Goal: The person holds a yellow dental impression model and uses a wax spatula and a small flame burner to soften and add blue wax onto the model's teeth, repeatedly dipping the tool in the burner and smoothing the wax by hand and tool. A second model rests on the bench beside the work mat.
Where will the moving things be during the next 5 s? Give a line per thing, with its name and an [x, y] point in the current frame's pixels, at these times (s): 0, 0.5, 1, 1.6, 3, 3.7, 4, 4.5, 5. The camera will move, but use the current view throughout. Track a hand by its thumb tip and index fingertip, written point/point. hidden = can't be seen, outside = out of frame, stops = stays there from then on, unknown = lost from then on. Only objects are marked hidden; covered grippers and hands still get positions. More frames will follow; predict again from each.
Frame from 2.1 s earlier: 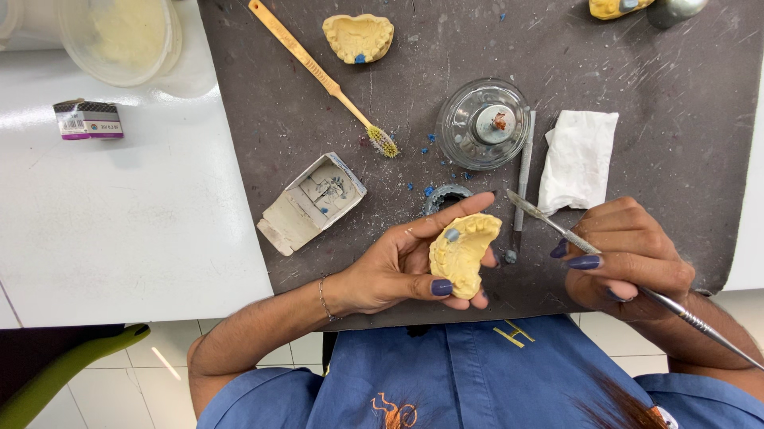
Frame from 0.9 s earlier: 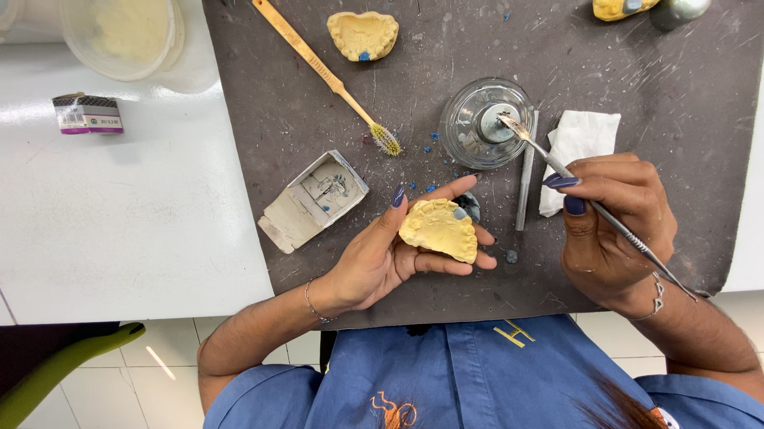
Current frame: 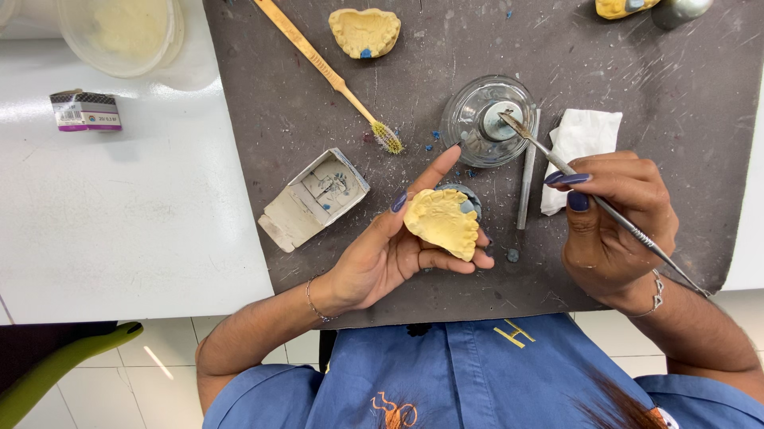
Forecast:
yellow dental model with blue wax: [443, 222] [405, 212] [410, 213] [427, 215] [430, 206] [437, 199] [435, 207] [442, 224] [439, 211]
metal wax spatula: [603, 204] [612, 159] [590, 158] [575, 158] [573, 158] [639, 132] [666, 65] [658, 69] [665, 75]
left hand: [401, 195]/[451, 152] [348, 211]/[421, 145] [359, 199]/[424, 161] [384, 210]/[432, 169] [388, 218]/[431, 177] [397, 205]/[441, 167] [394, 199]/[441, 162] [454, 277]/[448, 156] [453, 255]/[414, 168]
right hand: [573, 189]/[592, 182] [592, 165]/[580, 173] [565, 171]/[555, 168] [552, 167]/[545, 164] [549, 172]/[540, 173] [644, 128]/[613, 135] [659, 86]/[643, 82] [662, 76]/[639, 82] [675, 81]/[653, 94]

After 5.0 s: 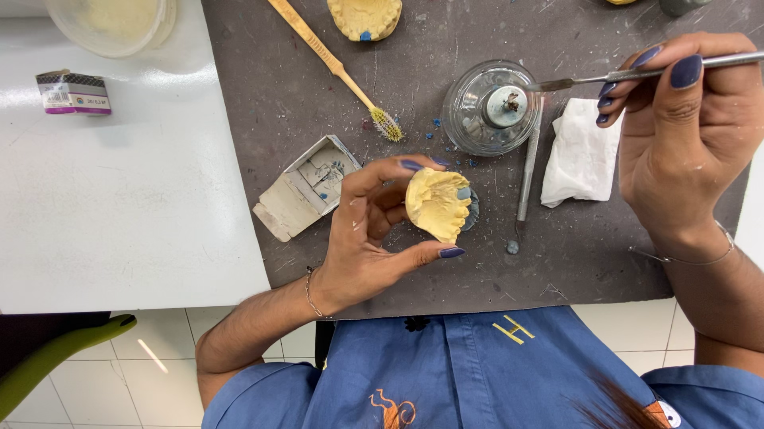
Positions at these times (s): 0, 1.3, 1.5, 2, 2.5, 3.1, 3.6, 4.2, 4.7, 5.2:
yellow dental model with blue wax: [438, 204] [444, 213] [436, 211] [426, 209] [430, 209] [429, 196] [424, 222] [406, 231] stops
metal wax spatula: [668, 69] [669, 96] [668, 96] [667, 99] [658, 103] [658, 102] [705, 107] [664, 171] stops
left hand: [451, 249]/[413, 159] [401, 188]/[469, 166] [394, 177]/[469, 172] [384, 169]/[461, 182] [379, 189]/[461, 168] [385, 236]/[441, 186] [396, 195]/[455, 195] [400, 186]/[434, 218] [407, 189]/[435, 218] [403, 181]/[435, 221]
right hand: [678, 75]/[655, 88] [660, 108]/[658, 103] [661, 101]/[659, 105] [659, 107]/[658, 99] [652, 111]/[642, 101] [655, 108]/[645, 98] [715, 126]/[686, 125] [715, 157]/[676, 159] [715, 157]/[676, 161] [718, 152]/[675, 157]

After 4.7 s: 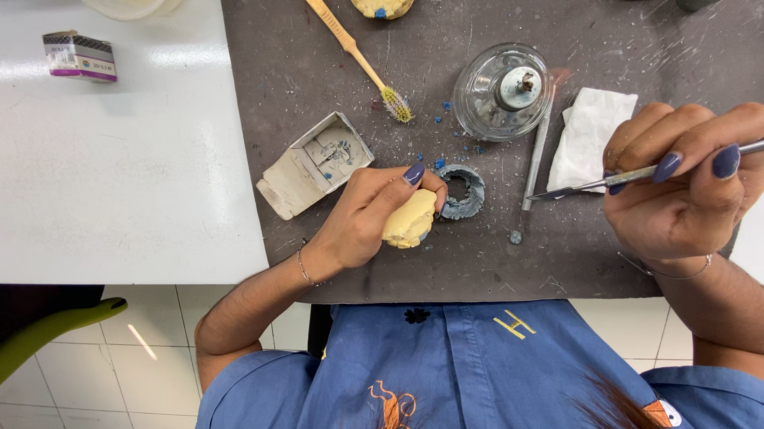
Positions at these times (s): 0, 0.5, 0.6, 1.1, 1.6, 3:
yellow dental model with blue wax: [408, 219] [407, 221] [407, 222] [400, 239] [403, 205] [425, 187]
metal wax spatula: [666, 169] [667, 167] [667, 166] [696, 101] [628, 131] [642, 120]
left hand: [410, 179]/[436, 210] [406, 170]/[435, 213] [406, 172]/[435, 214] [381, 174]/[444, 241] [376, 141]/[437, 205] [395, 208]/[447, 140]
right hand: [718, 159]/[678, 163] [721, 154]/[678, 158] [721, 156]/[677, 160] [725, 133]/[683, 133] [604, 138]/[583, 150] [651, 116]/[625, 138]

